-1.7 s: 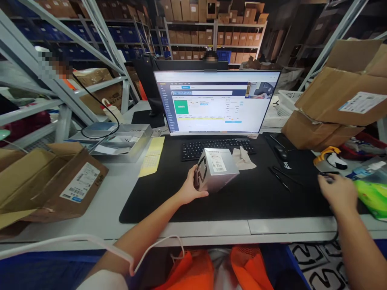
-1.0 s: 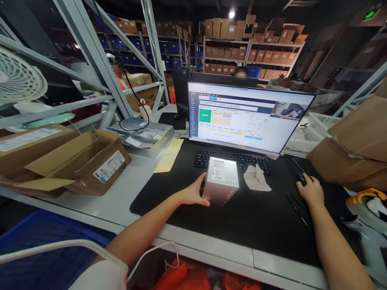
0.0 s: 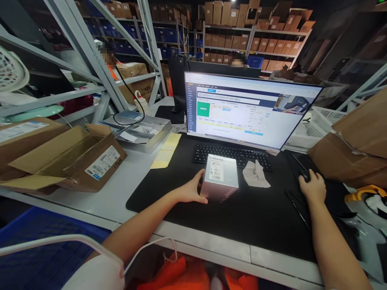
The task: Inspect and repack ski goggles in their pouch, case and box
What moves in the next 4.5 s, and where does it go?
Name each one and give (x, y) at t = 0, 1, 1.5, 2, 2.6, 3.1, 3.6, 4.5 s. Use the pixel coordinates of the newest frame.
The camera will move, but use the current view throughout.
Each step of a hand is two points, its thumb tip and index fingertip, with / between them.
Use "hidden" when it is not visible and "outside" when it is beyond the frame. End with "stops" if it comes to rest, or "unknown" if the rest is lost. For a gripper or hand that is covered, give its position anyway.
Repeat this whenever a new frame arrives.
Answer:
silver goggles box: (219, 180) (214, 180) (222, 175) (226, 201) (216, 196) stops
yellow sticker sheet: (166, 151) (166, 151) (166, 151) (168, 149) (163, 158) (204, 165) (214, 155) (230, 154)
left hand: (208, 204)/(208, 166) (213, 215)/(216, 195) (205, 188)/(206, 168) (168, 146)/(164, 144) (175, 152)/(174, 148) (206, 170)/(219, 156) (206, 176)/(221, 153) (207, 173)/(228, 155)
right hand: (302, 175)/(310, 170) (233, 182)/(217, 188) (246, 181)/(231, 182) (239, 187)/(236, 181) (241, 183)/(240, 176) (213, 157)/(216, 161) (215, 161)/(218, 168) (223, 161)/(226, 167)

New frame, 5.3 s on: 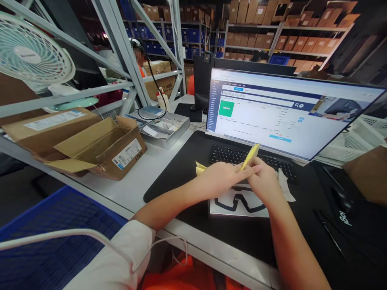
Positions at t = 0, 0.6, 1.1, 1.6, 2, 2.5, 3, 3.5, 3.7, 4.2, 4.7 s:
silver goggles box: (238, 202) (238, 202) (238, 202) (238, 202) (238, 202) (238, 202) (241, 201) (234, 213) (232, 209) (231, 203) (240, 200)
yellow sticker sheet: (247, 160) (254, 153) (247, 156) (244, 155) (248, 153) (252, 150) (218, 148) (187, 152) stops
small clear seal sticker: hidden hidden hidden hidden hidden hidden hidden (234, 179) (234, 179) (236, 171) (238, 163)
left hand: (228, 176)/(262, 168) (229, 171)/(251, 151) (225, 173)/(255, 163) (225, 173)/(252, 164) (225, 172)/(248, 156) (225, 169)/(243, 146) (210, 152)/(212, 126) (190, 154)/(186, 140) (211, 158)/(214, 154) (234, 180)/(235, 184) (243, 161)/(239, 164)
right hand: (247, 167)/(249, 172) (246, 163)/(246, 167) (245, 164)/(244, 167) (242, 164)/(239, 163) (242, 161)/(240, 166) (243, 162)/(239, 161) (237, 178)/(238, 176) (244, 214)/(239, 201) (242, 211)/(237, 196) (238, 203)/(235, 188) (245, 179)/(242, 170)

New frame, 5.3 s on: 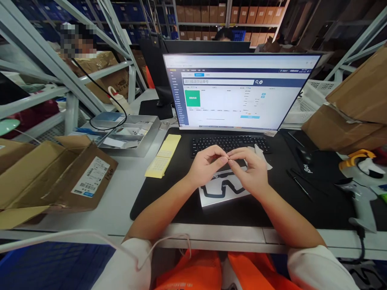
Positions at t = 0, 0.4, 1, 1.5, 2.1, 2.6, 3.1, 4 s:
silver goggles box: (224, 188) (224, 188) (224, 188) (224, 188) (242, 187) (220, 173) (222, 175) (214, 176)
small clear seal sticker: (228, 157) (228, 158) (227, 157) (240, 156) (278, 180) (267, 197) (235, 201) (228, 191)
left hand: (232, 158)/(226, 163) (232, 155)/(225, 161) (231, 156)/(225, 160) (232, 163)/(231, 156) (223, 209)/(224, 162) (197, 159)/(207, 158) (197, 164)/(211, 160) (193, 166)/(205, 162)
right hand: (229, 158)/(228, 161) (230, 159)/(229, 164) (229, 159)/(228, 163) (244, 158)/(246, 163) (281, 181)/(284, 184) (269, 200)/(274, 201) (239, 207)/(240, 213) (229, 193)/(234, 194)

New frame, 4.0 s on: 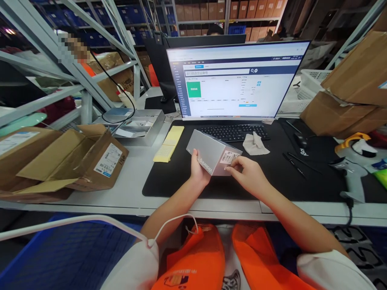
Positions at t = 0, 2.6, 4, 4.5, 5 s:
silver goggles box: (213, 154) outside hidden hidden hidden
left hand: (195, 148)/(206, 144) outside/(373, 209) (220, 164)/(209, 167) (198, 143)/(199, 141) (207, 155)/(210, 154)
right hand: (227, 168)/(232, 168) outside/(374, 242) unknown

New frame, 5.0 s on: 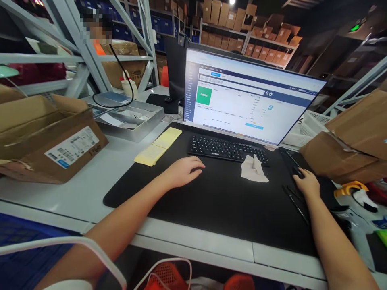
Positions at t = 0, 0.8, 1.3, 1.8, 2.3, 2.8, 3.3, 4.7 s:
left hand: (200, 170)/(204, 170) (161, 157)/(144, 140) (160, 152)/(144, 141) unknown

